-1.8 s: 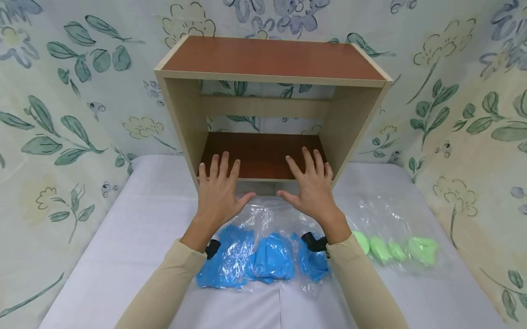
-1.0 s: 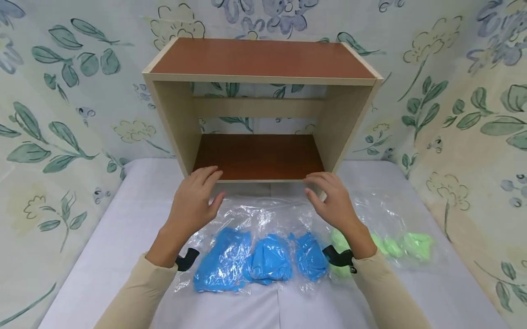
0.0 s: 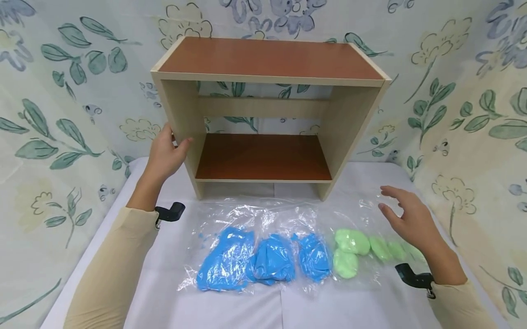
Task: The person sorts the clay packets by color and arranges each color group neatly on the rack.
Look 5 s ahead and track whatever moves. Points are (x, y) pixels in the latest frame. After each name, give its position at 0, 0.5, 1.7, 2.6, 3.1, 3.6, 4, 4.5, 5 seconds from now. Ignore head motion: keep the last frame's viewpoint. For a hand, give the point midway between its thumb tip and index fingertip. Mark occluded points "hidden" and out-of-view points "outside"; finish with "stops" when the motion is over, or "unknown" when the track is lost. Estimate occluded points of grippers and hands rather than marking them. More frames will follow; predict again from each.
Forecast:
large green clay packet: (425, 248) (425, 248) (423, 252) (407, 196) (427, 160) (447, 91) (384, 66) (309, 59) (282, 60)
right hand: (387, 198) (432, 222) (436, 242) (420, 188) (449, 150) (474, 79) (409, 51) (329, 43) (300, 47)

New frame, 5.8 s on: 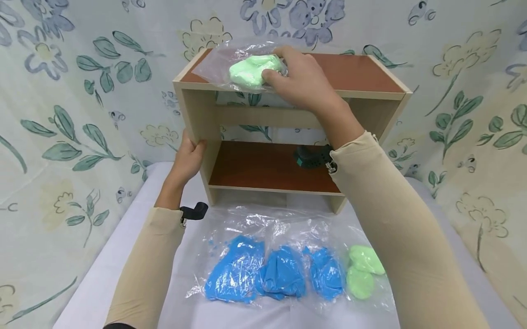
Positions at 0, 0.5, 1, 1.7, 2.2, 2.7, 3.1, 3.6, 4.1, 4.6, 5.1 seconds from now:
large green clay packet: (254, 70) (238, 72) (226, 73) (211, 74) stops
right hand: (273, 60) (253, 68) (242, 69) (229, 66) (231, 63) (273, 78) (289, 120) (309, 165) (347, 209) (395, 231) (426, 249)

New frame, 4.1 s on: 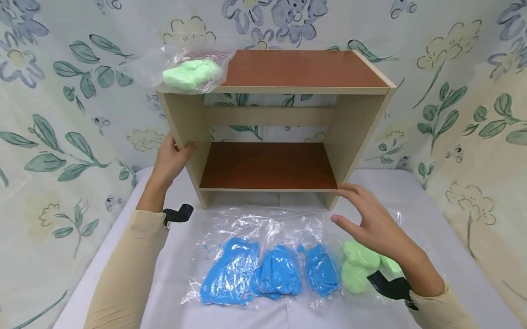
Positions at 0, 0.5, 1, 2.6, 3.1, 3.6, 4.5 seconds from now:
small round green clay packet: (409, 265) (409, 265) (409, 265) (409, 265) (423, 257) (417, 261) (413, 245)
right hand: (337, 206) (385, 225) (417, 242) unknown

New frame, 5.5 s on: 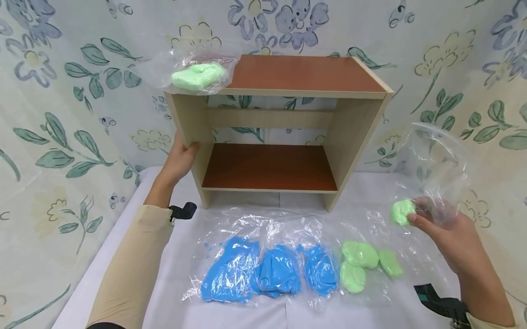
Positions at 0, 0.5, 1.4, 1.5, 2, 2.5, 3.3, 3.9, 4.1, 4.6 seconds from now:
small round green clay packet: (403, 212) (398, 167) (294, 69) (285, 66) (250, 72) (257, 75) (242, 76) stops
right hand: (414, 211) (414, 163) (311, 61) (300, 55) (278, 48) (268, 47) (248, 81) (259, 74) (275, 77) (326, 158)

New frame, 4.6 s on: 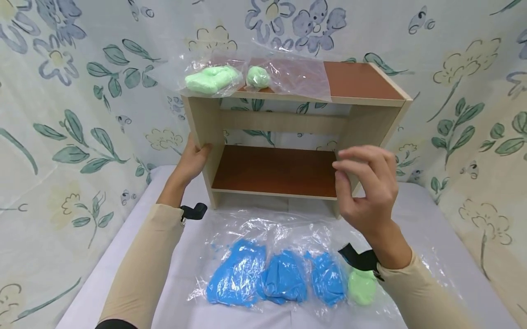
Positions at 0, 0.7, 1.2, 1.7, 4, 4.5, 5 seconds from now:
right hand: (342, 163) (383, 219) (410, 241) (411, 257) unknown

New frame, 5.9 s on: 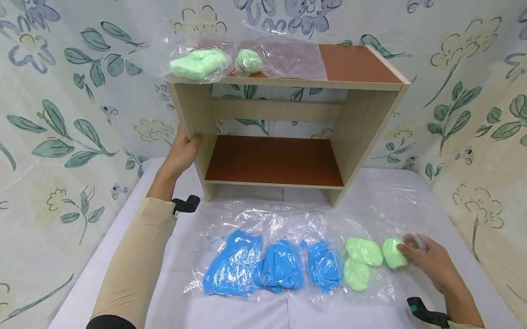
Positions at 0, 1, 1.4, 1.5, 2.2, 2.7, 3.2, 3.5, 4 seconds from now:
medium oval green clay packet: (394, 253) (408, 233) (414, 223) (417, 220) (421, 203) (404, 189) (413, 165) (414, 134) (388, 88)
right hand: (408, 240) (425, 226) (433, 213) (437, 210) (441, 190) (425, 174) (434, 149) (433, 117) (412, 66)

